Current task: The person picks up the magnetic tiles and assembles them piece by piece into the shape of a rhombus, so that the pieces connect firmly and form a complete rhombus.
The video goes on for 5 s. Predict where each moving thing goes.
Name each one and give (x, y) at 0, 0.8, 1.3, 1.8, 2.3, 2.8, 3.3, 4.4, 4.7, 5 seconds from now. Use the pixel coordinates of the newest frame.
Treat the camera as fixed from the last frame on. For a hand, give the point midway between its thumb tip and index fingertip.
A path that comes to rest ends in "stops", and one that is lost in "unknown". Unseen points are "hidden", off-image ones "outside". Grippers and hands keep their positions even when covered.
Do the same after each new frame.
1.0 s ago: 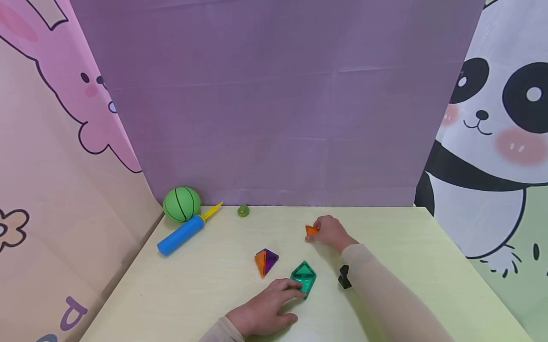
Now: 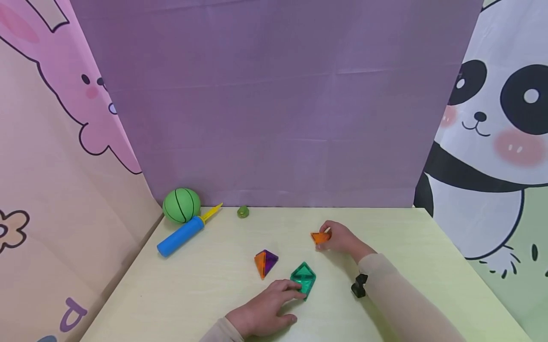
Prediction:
orange triangular magnetic tile: (320, 237) (323, 245) (327, 251) (327, 257) (321, 255) (318, 260) (317, 269) (311, 284) stops
right hand: (328, 238) (331, 240) (337, 244) (338, 251) (334, 248) (332, 251) (329, 257) (322, 273) stops

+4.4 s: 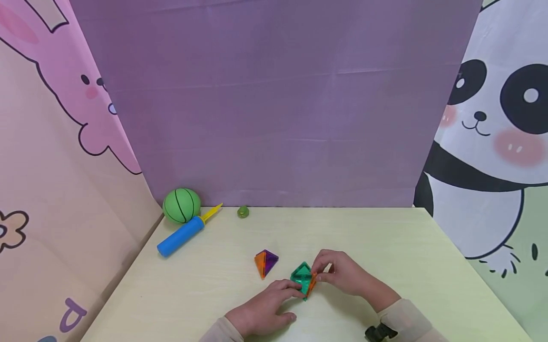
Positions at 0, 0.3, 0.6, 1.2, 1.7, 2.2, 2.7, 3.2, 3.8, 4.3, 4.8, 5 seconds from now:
orange triangular magnetic tile: (312, 284) (311, 284) (310, 283) (310, 282) (310, 284) (310, 284) (315, 278) (322, 273) (324, 270) stops
green magnetic tile assembly: (302, 278) (302, 278) (301, 278) (300, 278) (300, 279) (301, 279) (306, 276) (312, 271) (316, 267) stops
left hand: (311, 301) (311, 301) (311, 301) (311, 302) (311, 302) (311, 300) (305, 282) (282, 256) (271, 251) (272, 252) (274, 257) (276, 260)
right hand: (322, 273) (320, 271) (320, 271) (320, 271) (319, 271) (320, 272) (325, 267) (332, 263) (336, 259) stops

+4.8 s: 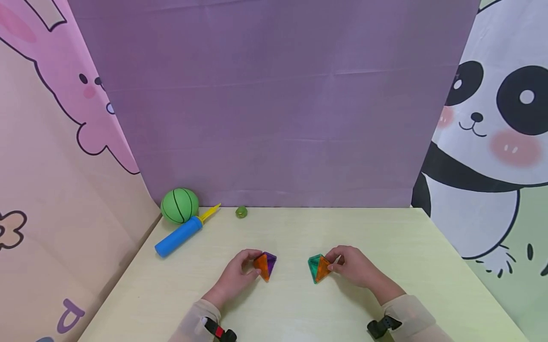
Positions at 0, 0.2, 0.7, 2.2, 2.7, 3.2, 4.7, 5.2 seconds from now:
orange triangular magnetic tile: (323, 270) (323, 269) (319, 272) (312, 280) (311, 281) (310, 282) (307, 283) (305, 283)
green magnetic tile assembly: (314, 267) (314, 266) (312, 270) (304, 276) (303, 277) (303, 277) (298, 276) (297, 275)
orange and purple magnetic tile pyramid: (265, 265) (267, 267) (270, 272) (282, 283) (284, 284) stops
left hand: (272, 257) (274, 260) (279, 265) (289, 274) (291, 275) stops
right hand: (336, 261) (334, 262) (333, 266) (326, 274) (324, 275) stops

